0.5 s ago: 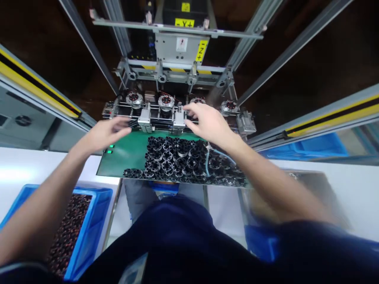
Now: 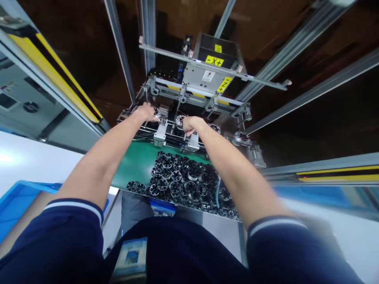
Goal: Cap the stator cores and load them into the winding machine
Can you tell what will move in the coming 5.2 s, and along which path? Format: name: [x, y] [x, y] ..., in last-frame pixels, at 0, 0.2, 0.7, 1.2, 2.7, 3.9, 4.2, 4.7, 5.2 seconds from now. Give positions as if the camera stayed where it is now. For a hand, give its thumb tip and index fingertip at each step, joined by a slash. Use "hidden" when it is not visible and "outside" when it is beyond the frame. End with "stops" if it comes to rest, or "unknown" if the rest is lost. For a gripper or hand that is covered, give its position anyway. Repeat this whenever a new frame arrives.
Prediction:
copper-wound stator: [154, 113] [154, 108] [114, 166] stops
copper-wound stator: [182, 121] [183, 119] [123, 167] stops
copper-wound stator: [214, 128] [214, 128] [214, 128] [214, 128] [109, 175] stops
copper-wound stator: [240, 136] [240, 136] [240, 136] [240, 136] [149, 173] [120, 179] stops
black-capped steel stator core: hidden hidden hidden hidden hidden hidden [184, 184] [167, 138] [163, 123]
black-capped steel stator core: hidden hidden hidden hidden hidden [208, 196] [205, 190] [212, 156] [200, 135]
left hand: [161, 120]/[153, 112] [158, 114]/[153, 104] [115, 171]/[114, 167] [150, 153]/[152, 142] [118, 172]/[109, 174] [177, 198]/[179, 187] [187, 188]/[188, 186] [178, 144]/[167, 128] [169, 126]/[158, 119]
right hand: [179, 132]/[183, 130] [181, 127]/[185, 127] [125, 176]/[127, 168] [196, 149]/[192, 142] [151, 180]/[150, 179] [201, 196]/[201, 189] [199, 192]/[197, 188] [206, 161]/[210, 146] [195, 139]/[200, 129]

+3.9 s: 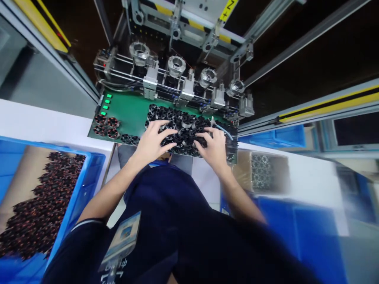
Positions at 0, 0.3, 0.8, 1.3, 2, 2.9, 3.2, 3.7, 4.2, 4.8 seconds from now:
black-capped steel stator core: hidden [180, 134] [162, 75] [154, 60] [213, 91] [167, 60] [152, 69] [153, 94] [129, 117] [135, 114]
black-capped steel stator core: [201, 140] [198, 137] [209, 95] [196, 76] [250, 102] [209, 74] [193, 81] [184, 56] [179, 62] [178, 65]
left hand: [174, 142]/[175, 133] [182, 137]/[183, 135] [173, 83]/[160, 64] [161, 65]/[147, 59] [224, 87]/[205, 80] [176, 80]/[166, 50] [160, 83]/[152, 66] [154, 101]/[147, 91] [127, 122]/[126, 117] [132, 117]/[132, 122]
right hand: [195, 141]/[195, 136] [193, 139]/[191, 137] [202, 100]/[207, 86] [191, 81]/[197, 72] [255, 108]/[226, 84] [196, 80]/[205, 67] [183, 88]/[189, 79] [179, 63]/[185, 40] [177, 70]/[177, 57] [178, 84]/[177, 54]

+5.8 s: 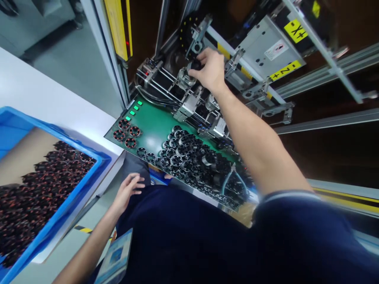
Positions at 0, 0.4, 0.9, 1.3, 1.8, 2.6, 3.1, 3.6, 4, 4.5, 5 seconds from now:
black-capped steel stator core: [197, 66] [190, 74] stops
black-capped steel stator core: hidden hidden hidden hidden [208, 156] [261, 141] [300, 186] [278, 173] [220, 118] [229, 154] [179, 180]
black-capped steel stator core: hidden hidden hidden [227, 164] [249, 166] [337, 184] outside [375, 220] [269, 146] [286, 137] [274, 137]
left hand: [141, 174]/[138, 175] [138, 175]/[138, 177] [140, 174]/[140, 179] [185, 174]/[181, 172] [214, 158]/[211, 155] [282, 145]/[273, 128] [355, 213]/[298, 176] [308, 194]/[278, 163] [227, 129]/[226, 112] [234, 164]/[232, 146] [183, 184]/[172, 166]
right hand: [186, 73]/[195, 60] [189, 77]/[193, 65] [178, 92]/[185, 66] [217, 163]/[219, 153] [235, 163]/[238, 150] [320, 176]/[300, 156] outside/[331, 185] [333, 206]/[321, 178] [257, 142]/[259, 133] [271, 134]/[285, 123] [260, 139]/[267, 130]

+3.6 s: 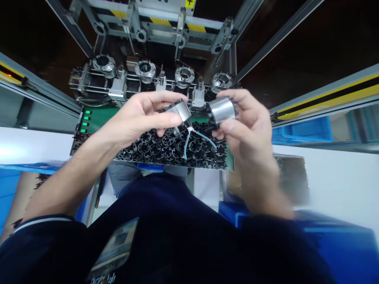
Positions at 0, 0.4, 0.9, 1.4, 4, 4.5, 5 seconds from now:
black-capped steel stator core: [179, 113] [158, 87] [156, 117] [132, 165] [183, 76] [185, 73] [185, 73]
black-capped steel stator core: [221, 111] [206, 88] [226, 67] [229, 75] [222, 79] stops
left hand: [188, 119]/[183, 102] [166, 95]/[159, 79] [161, 127]/[156, 109] [130, 166]/[127, 154] unknown
right hand: [215, 119]/[216, 93] [195, 91]/[204, 81] [215, 73]/[227, 53] [221, 86]/[224, 72] [187, 95]/[186, 66] [222, 95]/[222, 72] [223, 97]/[225, 75]

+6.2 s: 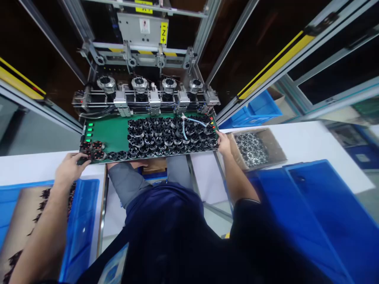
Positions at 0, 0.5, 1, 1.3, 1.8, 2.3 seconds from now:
copper-wound stator: [83, 159] [70, 161] [132, 167] [137, 162] [138, 158] [142, 162]
blue-handled wire cutters: [187, 121] [187, 121] [187, 121] [186, 123] [182, 131] [158, 148]
left hand: [91, 158]/[87, 158] [84, 163]/[68, 166] [136, 172]/[129, 173] [146, 164]/[139, 165] [150, 161]/[141, 163] [156, 165]/[147, 164]

